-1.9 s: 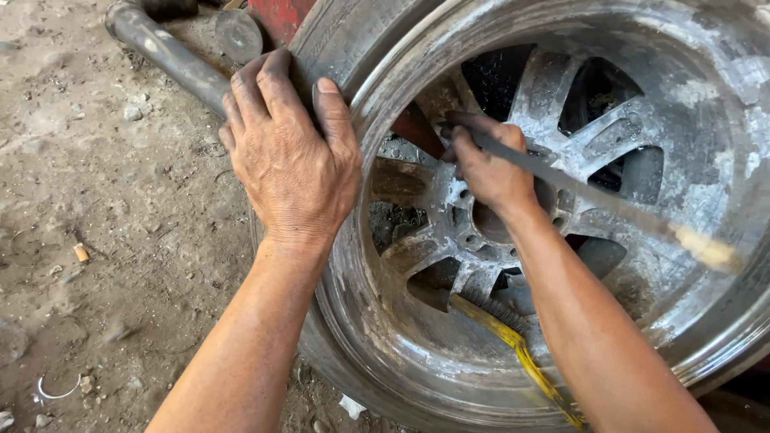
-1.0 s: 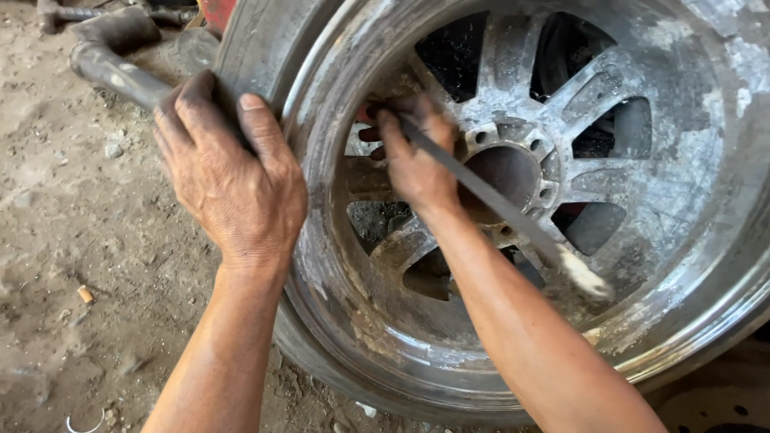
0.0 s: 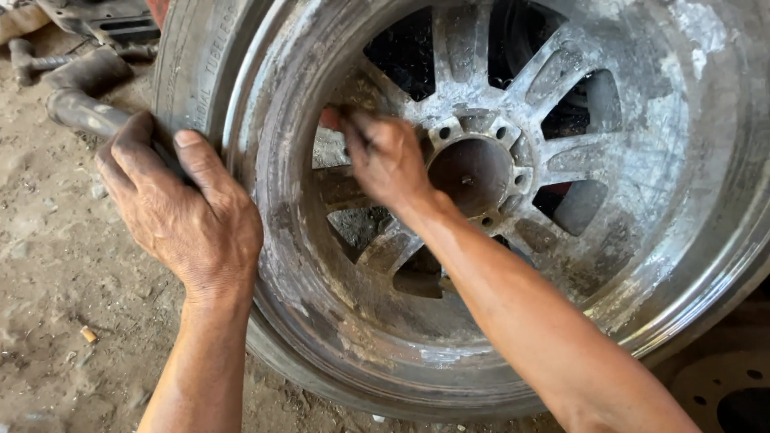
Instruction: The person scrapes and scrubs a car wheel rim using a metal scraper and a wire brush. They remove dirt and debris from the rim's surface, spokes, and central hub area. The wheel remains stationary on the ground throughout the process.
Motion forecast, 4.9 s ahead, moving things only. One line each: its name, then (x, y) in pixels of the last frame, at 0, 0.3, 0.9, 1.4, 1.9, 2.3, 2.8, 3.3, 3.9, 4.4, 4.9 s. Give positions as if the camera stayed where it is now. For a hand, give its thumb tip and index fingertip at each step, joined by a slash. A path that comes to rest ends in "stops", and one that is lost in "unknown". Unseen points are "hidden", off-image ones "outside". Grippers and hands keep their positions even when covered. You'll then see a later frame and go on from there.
long flat metal scraper: hidden hidden (405, 260) (424, 232) (405, 229) (421, 275) (471, 164) outside (552, 39) (466, 188) (492, 335)
right hand: (339, 121)/(330, 120) (339, 123)/(323, 120) (331, 130)/(320, 108) (355, 133)/(345, 149) (345, 159)/(343, 172) (337, 194)/(331, 192) (378, 136)/(371, 138) (381, 85)/(378, 102) (379, 81)/(383, 98) (370, 126)/(376, 142) (431, 251)/(409, 233)

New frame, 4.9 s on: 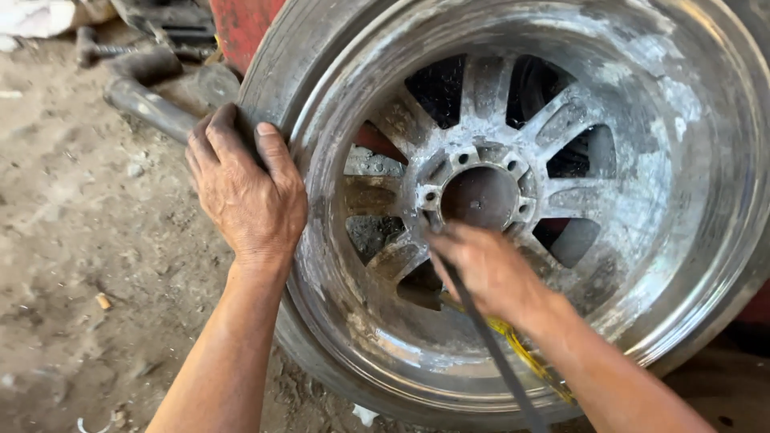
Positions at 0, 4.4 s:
long flat metal scraper: (487, 337) (379, 175)
left hand: (263, 126)/(231, 107) (434, 99)/(430, 116)
right hand: (440, 257)/(423, 238) (688, 195)/(711, 175)

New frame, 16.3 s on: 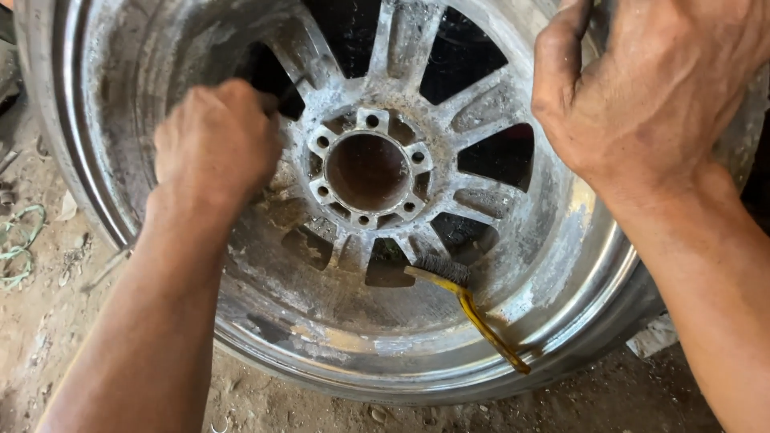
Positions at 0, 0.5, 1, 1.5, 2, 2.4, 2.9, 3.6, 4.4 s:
long flat metal scraper: (192, 189) (167, 206) (235, 219) (241, 235) (389, 155) (301, 153) (147, 214) (105, 245) (86, 246)
yellow-handled wire brush: (463, 301) (463, 301) (463, 301) (463, 301) (463, 301) (463, 301) (475, 281) (401, 52) (391, 133)
left hand: (257, 127)/(259, 140) (261, 133)/(255, 147) (237, 189)/(252, 204) (194, 250)/(202, 251) (98, 260)/(21, 250) (118, 242)/(42, 229) (140, 219)/(171, 222) (86, 242)/(104, 252) (85, 250)/(101, 260)

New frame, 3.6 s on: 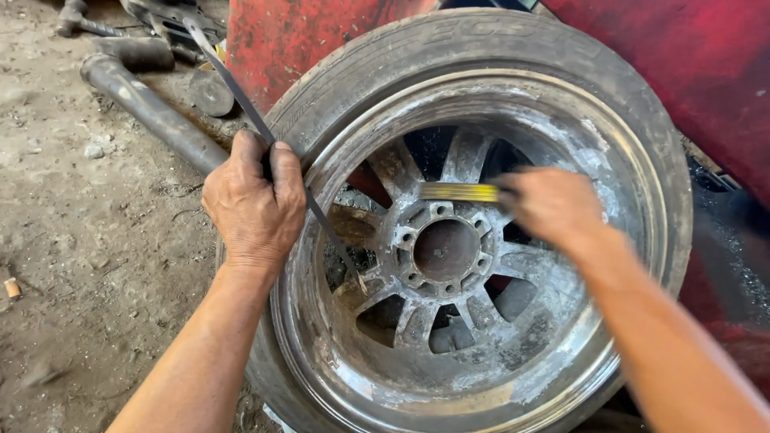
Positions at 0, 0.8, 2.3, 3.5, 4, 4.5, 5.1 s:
long flat metal scraper: (283, 159) (278, 149) (274, 169) (302, 166) (307, 168) (295, 160) (278, 152)
yellow-handled wire brush: (487, 192) (433, 225) (424, 333) (559, 303) (499, 324) (500, 345) (554, 257)
left hand: (270, 142)/(268, 162) (275, 151)/(267, 168) (270, 149)/(259, 165) (290, 148)/(280, 168) (292, 144)/(281, 160) (290, 144)/(281, 160) (279, 143)/(270, 165)
right hand: (501, 208)/(503, 204) (448, 231)/(444, 226) (425, 370)/(414, 327) (575, 319)/(589, 331) (503, 337)/(521, 350) (514, 360)/(520, 370) (559, 288)/(561, 248)

